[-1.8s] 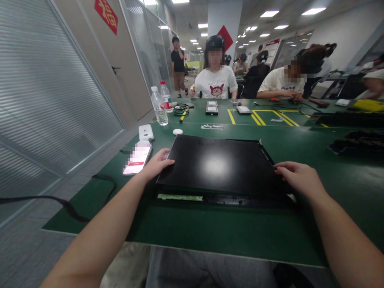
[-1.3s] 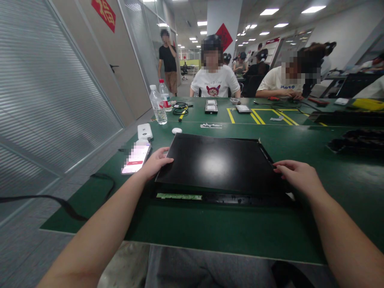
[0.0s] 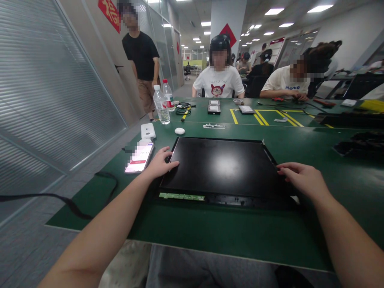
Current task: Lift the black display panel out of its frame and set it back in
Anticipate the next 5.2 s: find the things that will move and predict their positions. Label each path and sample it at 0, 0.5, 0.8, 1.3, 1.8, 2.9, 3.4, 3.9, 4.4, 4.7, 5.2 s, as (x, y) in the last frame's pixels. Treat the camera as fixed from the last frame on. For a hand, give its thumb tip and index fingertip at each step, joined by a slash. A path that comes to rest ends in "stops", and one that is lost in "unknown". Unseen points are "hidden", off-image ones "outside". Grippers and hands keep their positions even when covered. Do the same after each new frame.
left hand: (179, 162)/(174, 157) (180, 164)/(176, 158) (181, 165)/(176, 159) (181, 165)/(177, 158) (180, 165)/(176, 159) (181, 167)/(176, 158) (183, 173)/(184, 156) (178, 190)/(191, 170) (174, 192)/(193, 169) (175, 192)/(193, 170) (174, 189)/(193, 170)

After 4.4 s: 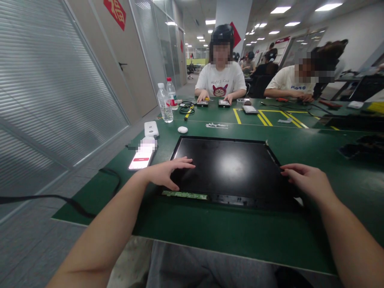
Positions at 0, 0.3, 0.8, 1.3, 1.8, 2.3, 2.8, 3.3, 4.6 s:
left hand: (177, 190)/(195, 168) (178, 190)/(196, 168) (177, 187)/(195, 169) (178, 185)/(195, 168) (177, 157)/(177, 153) (173, 160)/(179, 157) (173, 160)/(179, 156) (176, 160)/(180, 155) (174, 152)/(175, 146)

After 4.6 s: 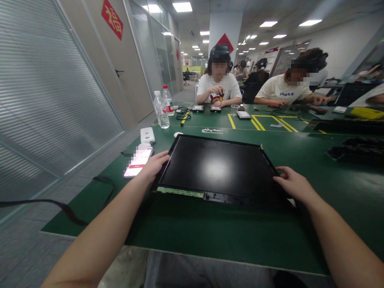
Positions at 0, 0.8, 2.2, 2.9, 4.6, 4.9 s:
black display panel: (221, 166) (222, 165) (220, 160) (235, 164) hidden (313, 156)
left hand: (170, 158)/(171, 152) (178, 161)/(175, 152) (178, 157)/(179, 144) (175, 156)/(179, 144) (176, 165)/(175, 156) (176, 166)/(175, 156)

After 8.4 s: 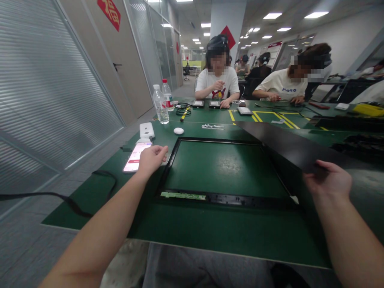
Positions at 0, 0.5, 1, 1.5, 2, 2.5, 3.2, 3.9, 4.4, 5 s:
black display panel: (297, 146) (267, 150) (240, 161) (213, 155) (214, 157) (216, 158) (219, 161) (220, 163) stops
left hand: (168, 148)/(167, 154) (169, 142)/(171, 151) (167, 145)/(176, 139) (161, 143)/(166, 137) (166, 147)/(169, 141) (169, 149)/(171, 144) (175, 153)/(177, 149) (177, 155)/(177, 150) (178, 157)/(179, 151) (179, 157)/(180, 151)
right hand: (313, 165)/(324, 161) (314, 164)/(313, 156) unknown

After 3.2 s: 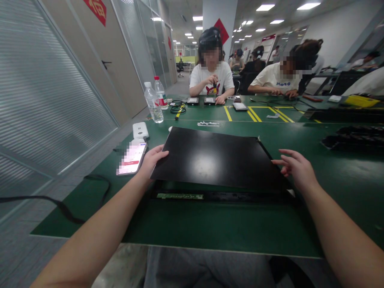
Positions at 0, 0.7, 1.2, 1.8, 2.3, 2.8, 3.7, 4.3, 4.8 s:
right hand: (279, 156)/(278, 152) (275, 159)/(275, 154) (273, 160)/(272, 157) (272, 162)/(271, 161) (272, 163)/(271, 161) (274, 162)/(272, 159) (277, 172)/(268, 165) stops

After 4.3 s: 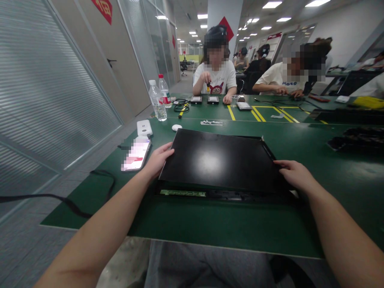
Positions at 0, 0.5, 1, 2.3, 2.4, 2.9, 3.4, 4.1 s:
left hand: (176, 152)/(178, 143) (174, 156)/(175, 149) (180, 159)/(175, 152) (179, 160)/(178, 153) (179, 160)/(177, 152) (171, 157)/(175, 156) stops

